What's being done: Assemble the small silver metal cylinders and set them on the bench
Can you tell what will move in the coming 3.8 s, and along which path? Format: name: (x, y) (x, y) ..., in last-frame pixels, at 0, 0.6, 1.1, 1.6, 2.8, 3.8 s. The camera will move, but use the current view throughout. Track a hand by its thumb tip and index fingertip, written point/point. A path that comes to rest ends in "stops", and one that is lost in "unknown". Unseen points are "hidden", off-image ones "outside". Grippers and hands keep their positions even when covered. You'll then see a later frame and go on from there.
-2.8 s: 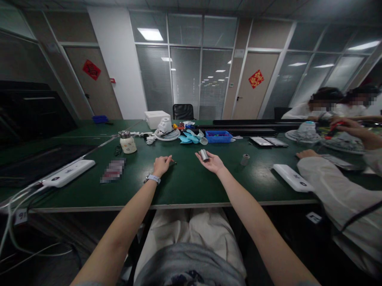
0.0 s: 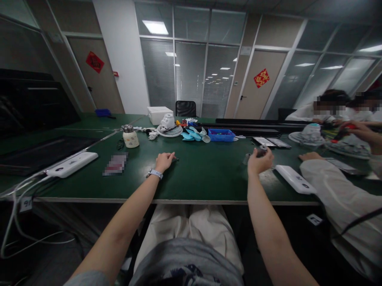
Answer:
silver metal cylinder: (261, 153) (269, 163) (267, 167) stops
small dark screw: (176, 159) (176, 159) (183, 160) hidden (271, 159) hidden
left hand: (175, 153)/(175, 158) (173, 153)/(173, 158) (166, 151)/(167, 153) (176, 154)/(176, 155) (165, 155)/(167, 153) (165, 155)/(167, 153)
right hand: (256, 151)/(264, 148) (264, 160)/(277, 159) (176, 161)/(179, 158) (185, 162)/(186, 163) (267, 157)/(270, 157) (270, 161)/(271, 159)

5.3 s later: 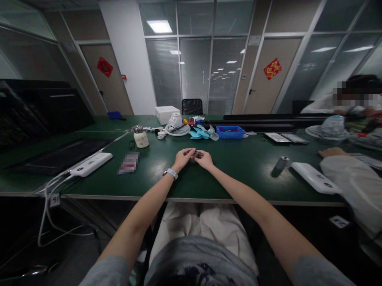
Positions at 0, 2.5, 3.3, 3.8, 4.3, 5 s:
small dark screw: (194, 153) hidden (185, 156) (250, 134) hidden hidden
left hand: (194, 151)/(194, 150) (177, 150)/(177, 153) (174, 150)/(173, 151) stops

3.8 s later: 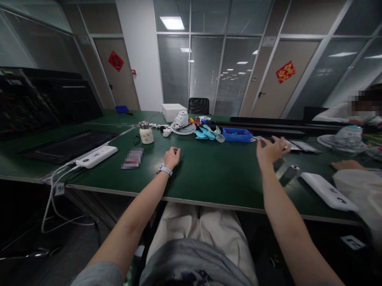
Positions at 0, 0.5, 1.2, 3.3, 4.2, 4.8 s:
silver metal cylinder: (291, 172) hidden hidden (294, 169) (197, 155) (200, 155)
left hand: (180, 149)/(178, 150) (180, 150)/(178, 151) (180, 150)/(179, 150) (180, 152)/(179, 151) (196, 151)/(196, 150) (188, 155)/(186, 154)
right hand: (261, 140)/(261, 140) (284, 156)/(288, 159) (285, 157)/(286, 159) (287, 170)/(290, 168) (190, 159)/(192, 153) (194, 159)/(198, 154)

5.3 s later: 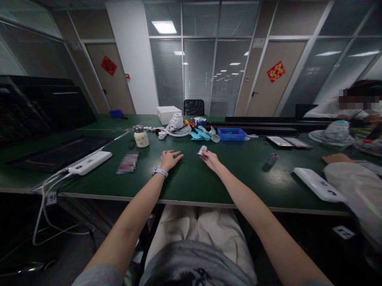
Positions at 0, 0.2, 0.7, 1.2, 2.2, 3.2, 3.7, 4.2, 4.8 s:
silver metal cylinder: (202, 150) (204, 150) (208, 154) (204, 150) (266, 156) stops
small dark screw: hidden (180, 158) (180, 158) (180, 158) (180, 158) (208, 147) (240, 150) (272, 153) hidden
left hand: (183, 155)/(180, 152) (180, 153)/(178, 152) (179, 152)/(178, 152) stops
right hand: (202, 151)/(201, 149) (206, 150)/(204, 148) (210, 147)/(204, 149) (207, 147)/(202, 148) (261, 156)/(268, 155) (205, 148)/(205, 148) (269, 149)/(271, 151) (268, 151)/(276, 154) (277, 150)/(282, 150)

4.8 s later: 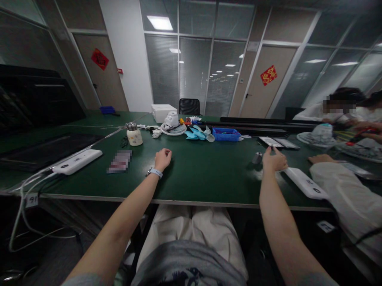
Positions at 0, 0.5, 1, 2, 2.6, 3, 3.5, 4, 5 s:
silver metal cylinder: hidden (267, 156) (264, 141) (189, 155) (190, 156) (199, 151) (203, 153) (205, 154) hidden
left hand: (171, 152)/(170, 152) (171, 153)/(170, 153) (174, 150)/(173, 150) (184, 147)/(181, 141) (172, 148)/(171, 148) (170, 146)/(171, 150) stops
right hand: (268, 150)/(273, 150) (263, 155)/(270, 154) (258, 141)/(268, 134) (185, 160)/(188, 154) (184, 161)/(190, 157) (199, 152)/(196, 152) (200, 152)/(200, 151) (204, 150)/(201, 150) (245, 155)/(250, 147)

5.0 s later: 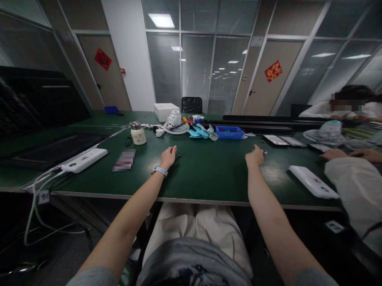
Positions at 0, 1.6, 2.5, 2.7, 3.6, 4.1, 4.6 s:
silver metal cylinder: (264, 153) hidden hidden (268, 155) (191, 153) (193, 153) (199, 150)
small dark screw: (178, 156) (264, 149) hidden hidden (187, 149) (184, 152) (180, 155)
left hand: (176, 147)/(176, 151) (175, 147)/(176, 151) (175, 148)/(176, 152) (175, 148)/(176, 151) (187, 149)/(186, 146) (181, 155)/(180, 150) (175, 150)/(174, 150)
right hand: (249, 153)/(254, 145) (259, 147)/(262, 149) unknown

